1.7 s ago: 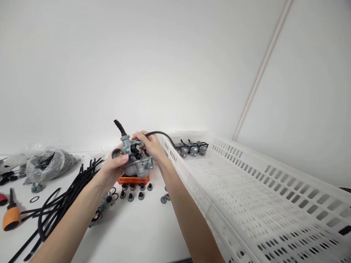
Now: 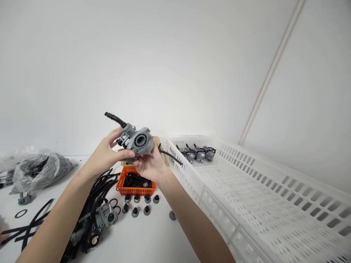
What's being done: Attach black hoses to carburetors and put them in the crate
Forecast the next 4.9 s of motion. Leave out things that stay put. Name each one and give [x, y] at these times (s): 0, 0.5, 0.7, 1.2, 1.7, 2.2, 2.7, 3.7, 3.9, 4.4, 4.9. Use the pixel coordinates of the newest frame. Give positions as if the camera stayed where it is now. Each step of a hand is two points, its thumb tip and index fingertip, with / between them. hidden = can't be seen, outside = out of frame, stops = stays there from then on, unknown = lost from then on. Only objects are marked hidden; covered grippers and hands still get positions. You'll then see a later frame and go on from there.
grey metal carburetor: [137, 141] [125, 137] [114, 132] [121, 138] [124, 140] [120, 139] stops
black rubber hose: [168, 154] [182, 150] [189, 146] [184, 157] [191, 161] [189, 175] [178, 177] [181, 181] [164, 195] [167, 184] [190, 137]
left hand: [136, 150]/[132, 128] [124, 132]/[125, 129] [107, 122]/[118, 121] [116, 128]/[124, 126] [122, 130]/[127, 127] [124, 132]/[122, 123] [128, 132]/[124, 130] [133, 137]/[123, 128] [130, 135]/[122, 131] [128, 134]/[120, 128] [110, 120]/[126, 127]
right hand: [146, 133]/[129, 146] [147, 132]/[142, 135] [163, 123]/[150, 125] [146, 133]/[146, 151] [147, 133]/[149, 157] [145, 135]/[136, 154] [144, 135]/[135, 150] [143, 135]/[130, 139] [143, 138]/[130, 140] [141, 135]/[130, 142] [160, 136]/[161, 134]

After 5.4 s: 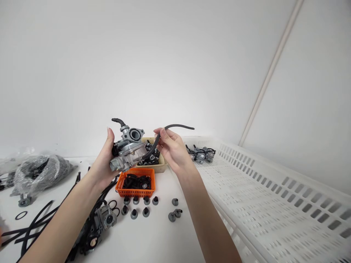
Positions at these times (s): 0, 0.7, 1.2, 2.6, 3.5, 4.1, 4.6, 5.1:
grey metal carburetor: [129, 150] [137, 154] [134, 158] [139, 164] [129, 146] [125, 143] [125, 145] [127, 148]
black rubber hose: [160, 135] [158, 150] [154, 149] [126, 141] [121, 153] [125, 145] [127, 143] [129, 145]
left hand: [112, 126]/[137, 138] [119, 132]/[143, 146] [117, 130]/[140, 144] [133, 139]/[138, 149] [121, 132]/[122, 139] [114, 131]/[116, 137] [110, 129]/[117, 137] [113, 130]/[124, 137]
right hand: [160, 128]/[154, 132] [150, 136]/[142, 134] [149, 138]/[144, 137] [145, 146]/[138, 141] [145, 138]/[140, 147] [142, 154]/[132, 152] [143, 148]/[136, 149] [139, 150]/[141, 152]

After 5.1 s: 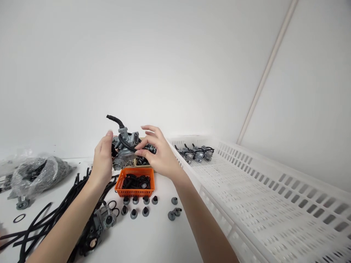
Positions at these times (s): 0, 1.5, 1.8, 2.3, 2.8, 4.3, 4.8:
grey metal carburetor: [126, 148] [121, 143] [119, 145] [132, 166] [144, 171] [138, 181] [137, 180]
black rubber hose: [127, 145] [132, 148] [131, 150] [133, 184] [145, 188] [134, 197] [134, 197]
left hand: [111, 130]/[122, 137] [111, 131]/[123, 133] [110, 131]/[122, 131] [126, 145]/[139, 146] [139, 151]/[147, 148] [133, 157]/[145, 146] [133, 157]/[145, 148]
right hand: [137, 149]/[139, 151] [134, 155]/[138, 152] [137, 156]/[138, 161] [154, 131]/[147, 130] [149, 139]/[144, 130] [142, 149]/[151, 147] [143, 148]/[148, 145]

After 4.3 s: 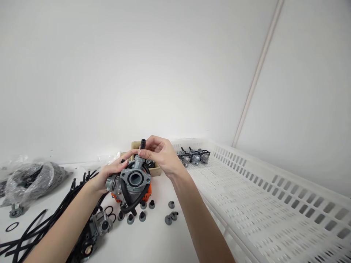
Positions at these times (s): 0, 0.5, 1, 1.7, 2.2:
grey metal carburetor: [132, 183] [132, 183] [131, 174] [121, 149] [121, 148]
black rubber hose: [129, 199] [129, 199] [130, 190] [127, 154] [130, 149]
left hand: [128, 160]/[141, 149] [128, 160]/[140, 151] [126, 155]/[137, 147] [112, 139]/[116, 133] unknown
right hand: [136, 152]/[145, 150] [137, 151]/[143, 149] [137, 143]/[133, 139] [133, 144]/[134, 126] [117, 158]/[129, 133]

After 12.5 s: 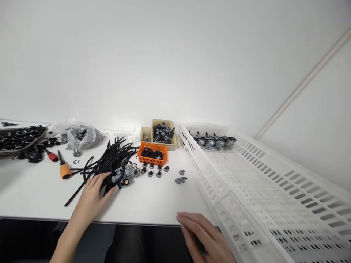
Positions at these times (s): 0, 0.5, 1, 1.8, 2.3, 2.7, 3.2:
grey metal carburetor: [124, 175] [127, 175] [129, 179] [143, 191] [149, 179] [147, 158] [143, 131]
left hand: [114, 187]/[110, 174] [115, 182]/[115, 179] [120, 175]/[122, 175] [143, 167]/[144, 174] [140, 161]/[141, 161] [142, 138]/[139, 131] [138, 110]/[137, 103]
right hand: [187, 228]/[177, 220] [144, 178]/[139, 172] [145, 176]/[141, 165] [153, 198]/[134, 170] [145, 188]/[149, 165] [143, 163]/[148, 145] [139, 132]/[145, 119]

